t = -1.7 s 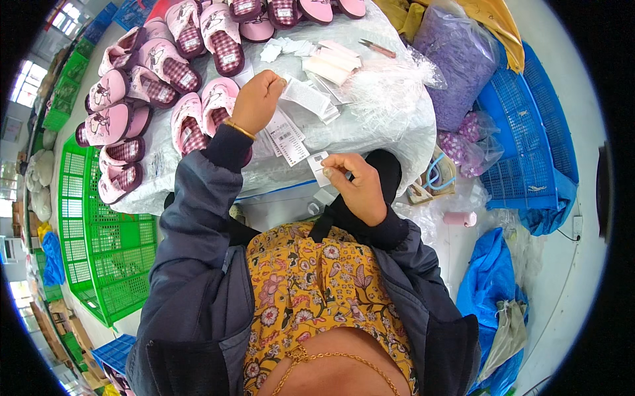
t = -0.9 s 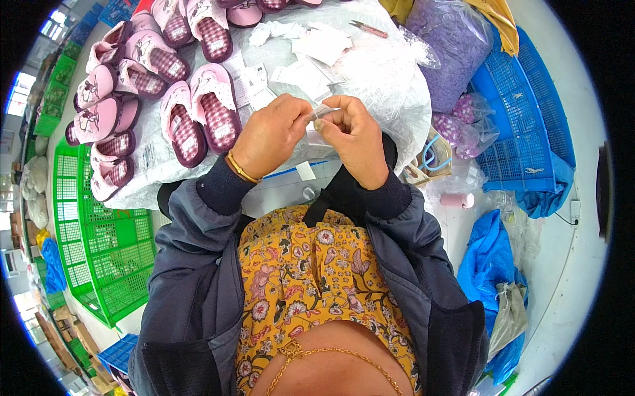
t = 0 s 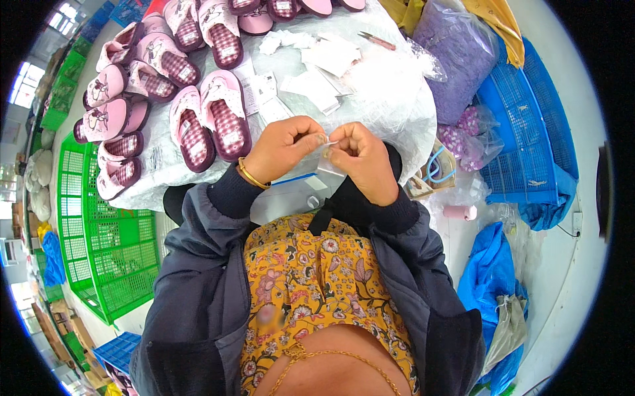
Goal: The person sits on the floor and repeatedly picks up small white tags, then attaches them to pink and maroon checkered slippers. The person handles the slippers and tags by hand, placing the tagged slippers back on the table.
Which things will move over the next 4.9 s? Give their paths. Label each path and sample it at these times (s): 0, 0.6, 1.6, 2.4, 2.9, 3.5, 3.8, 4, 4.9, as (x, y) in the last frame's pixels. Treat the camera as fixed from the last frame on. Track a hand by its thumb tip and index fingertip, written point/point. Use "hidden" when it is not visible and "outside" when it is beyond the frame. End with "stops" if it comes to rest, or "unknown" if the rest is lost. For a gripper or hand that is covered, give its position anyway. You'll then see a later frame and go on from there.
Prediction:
bunch of white tags on a string: (330, 164) (334, 163) (344, 160) (334, 160) (323, 162) (325, 162) (320, 167) (309, 164) (236, 196)
long white tag: (328, 146) (335, 160) hidden hidden hidden hidden hidden hidden hidden
small white size tag: hidden hidden hidden (288, 85) (313, 116) (316, 137) (318, 143) (291, 152) hidden
left hand: (318, 138)/(319, 139) (335, 140)/(331, 137) (272, 48)/(266, 50) (286, 87)/(284, 93) (306, 120)/(310, 115) (310, 139)/(316, 130) (309, 150)/(312, 150) (301, 157)/(303, 153) (207, 114)/(214, 104)
right hand: (328, 151)/(332, 140) (340, 152)/(343, 142) (344, 161)/(344, 156) (333, 144)/(334, 135) (331, 133)/(328, 118) (330, 138)/(328, 131) (321, 158)/(322, 152) (326, 167)/(328, 157) (245, 184)/(247, 184)

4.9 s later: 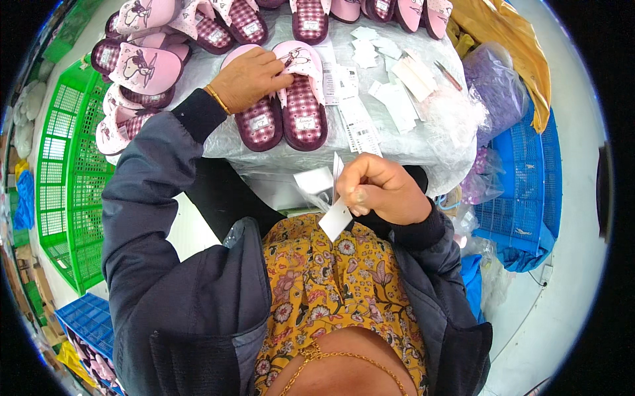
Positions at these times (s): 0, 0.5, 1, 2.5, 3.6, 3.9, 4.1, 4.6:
bunch of white tags on a string: (330, 203) (298, 182) (305, 179) (306, 179) (309, 177) (308, 177) (306, 176) (292, 167)
pink checkered slipper with cartoon print: (255, 103) (266, 114) (263, 115) stops
left hand: (273, 85)/(286, 78) (282, 94)/(299, 84) (290, 91)/(294, 87) (290, 93)/(295, 93) (291, 95)/(297, 89) (292, 96)/(297, 87) (284, 85)/(296, 72) (255, 89)/(256, 69)
right hand: (349, 194)/(346, 193) (308, 135)/(307, 131) (309, 108)/(313, 100) (305, 111)/(309, 100) (299, 101)/(307, 94) (297, 100)/(310, 94) (297, 98)/(304, 91) (294, 101)/(295, 99)

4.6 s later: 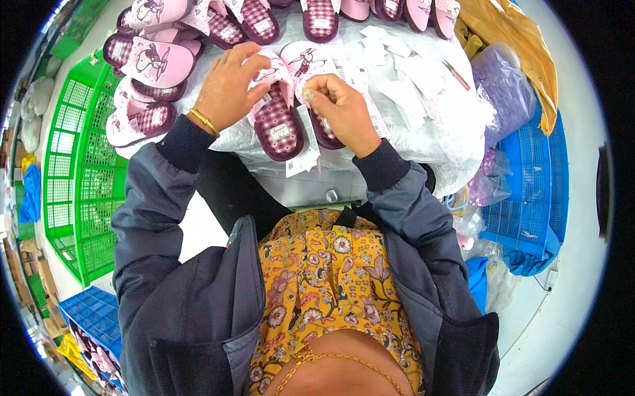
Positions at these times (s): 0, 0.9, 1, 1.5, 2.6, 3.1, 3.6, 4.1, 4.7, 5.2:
bunch of white tags on a string: (303, 160) (301, 163) (301, 164) (299, 164) (300, 175) (321, 112) (343, 88) (318, 144) (317, 148) (309, 139)
left hand: (267, 84)/(268, 64) (266, 93)/(279, 86) (266, 93)/(279, 86) (276, 93)/(283, 82) (272, 88)/(280, 76) (274, 91)/(277, 83) (279, 89)/(278, 85) (275, 94)/(276, 91) (276, 90)/(279, 91) (292, 106)/(296, 101)
right hand: (305, 96)/(306, 94) (295, 102)/(294, 92) (296, 102)/(294, 91) (291, 94)/(290, 88) (304, 161)/(318, 157) (349, 115)/(356, 115) (350, 78)/(356, 81) (315, 143)/(316, 117) (308, 135)/(305, 128) (310, 112)/(310, 106)

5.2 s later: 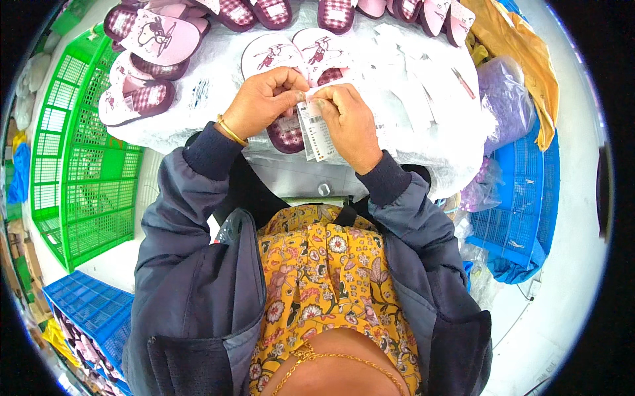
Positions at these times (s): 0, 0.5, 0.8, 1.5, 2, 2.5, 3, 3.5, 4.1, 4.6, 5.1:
bunch of white tags on a string: (316, 132) (316, 133) (316, 134) (320, 125) (344, 151) hidden hidden hidden hidden hidden hidden
pink checkered slipper with cartoon print: (278, 91) (278, 91) (278, 91) (278, 91) (292, 100) hidden hidden hidden hidden hidden hidden
pink dotted checkered slipper: (155, 36) (155, 36) (155, 36) (155, 36) (155, 36) (155, 36) (158, 29) (166, 14) (325, 74) (332, 73) (332, 73)
pink checkered slipper: hidden hidden hidden hidden hidden hidden (193, 34) (184, 36) (272, 52) (268, 59) (270, 61)
left hand: (301, 96)/(306, 91) (301, 100)/(301, 93) (300, 102)/(300, 96) (286, 86)/(280, 81) (242, 75)/(237, 75) (174, 64)/(159, 58) (148, 9)/(131, 3) outside (274, 56)/(284, 57) (261, 81)/(253, 67) (263, 86)/(263, 76)
right hand: (320, 104)/(320, 98) (316, 103)/(317, 96) (316, 105)/(316, 98) (315, 94)/(322, 87) (325, 83)/(328, 71) unknown

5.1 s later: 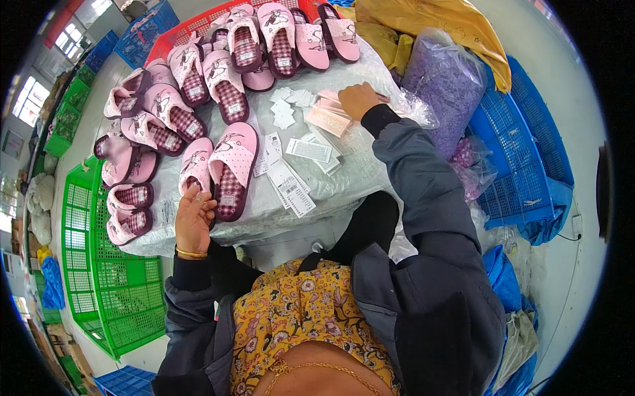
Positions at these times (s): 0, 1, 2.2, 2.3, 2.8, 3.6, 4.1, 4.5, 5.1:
pale pink tag: hidden hidden (378, 151) (378, 156) (385, 193) (367, 217) (335, 227) hidden hidden
thin tag string: hidden (356, 191) (334, 271) (375, 236) (393, 219) (384, 234) (337, 222) (323, 216) (319, 201)
left hand: (198, 196)/(198, 187) (321, 129)/(321, 136) (387, 138)/(382, 146) (387, 144)/(380, 151) (379, 189)/(375, 186) (366, 205)/(369, 207) (329, 218)/(328, 214) (300, 213)/(294, 188) (289, 205)/(294, 195)
right hand: (342, 100)/(346, 101) (357, 200)/(360, 189) (347, 262)/(347, 256) (375, 220)/(374, 213) (393, 190)/(398, 175) (376, 209)/(379, 204) (339, 227)/(341, 217) (326, 221)/(324, 209) (322, 203)/(325, 199)

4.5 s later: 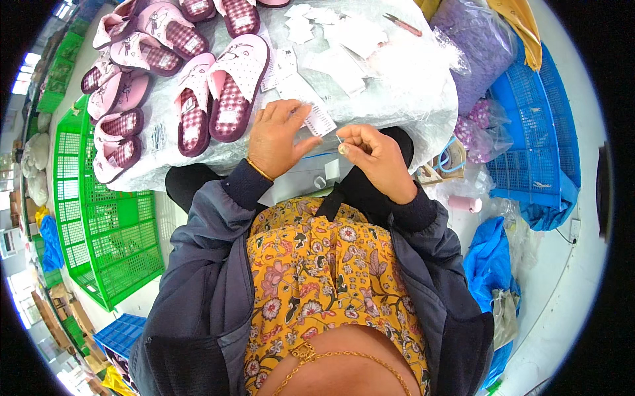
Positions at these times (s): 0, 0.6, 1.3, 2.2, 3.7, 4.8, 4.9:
thin tag string: (340, 143) (335, 127) (336, 172) (328, 139) (341, 136) (336, 143) (336, 143)
white barcode label: (312, 111) (311, 112) (315, 148) (312, 138) (325, 163) (329, 147) (330, 147)
left hand: (313, 138)/(308, 108) (300, 128)/(307, 116) (300, 133)/(300, 135) (299, 149)/(291, 127) (323, 141)/(325, 141) (320, 141)/(317, 140) (321, 143)/(317, 141)
right hand: (343, 149)/(342, 135) (339, 129)/(342, 124) (336, 172)/(339, 167) (330, 143)/(334, 137) (343, 139)/(348, 134) (335, 147)/(338, 131) (336, 146)/(338, 132)

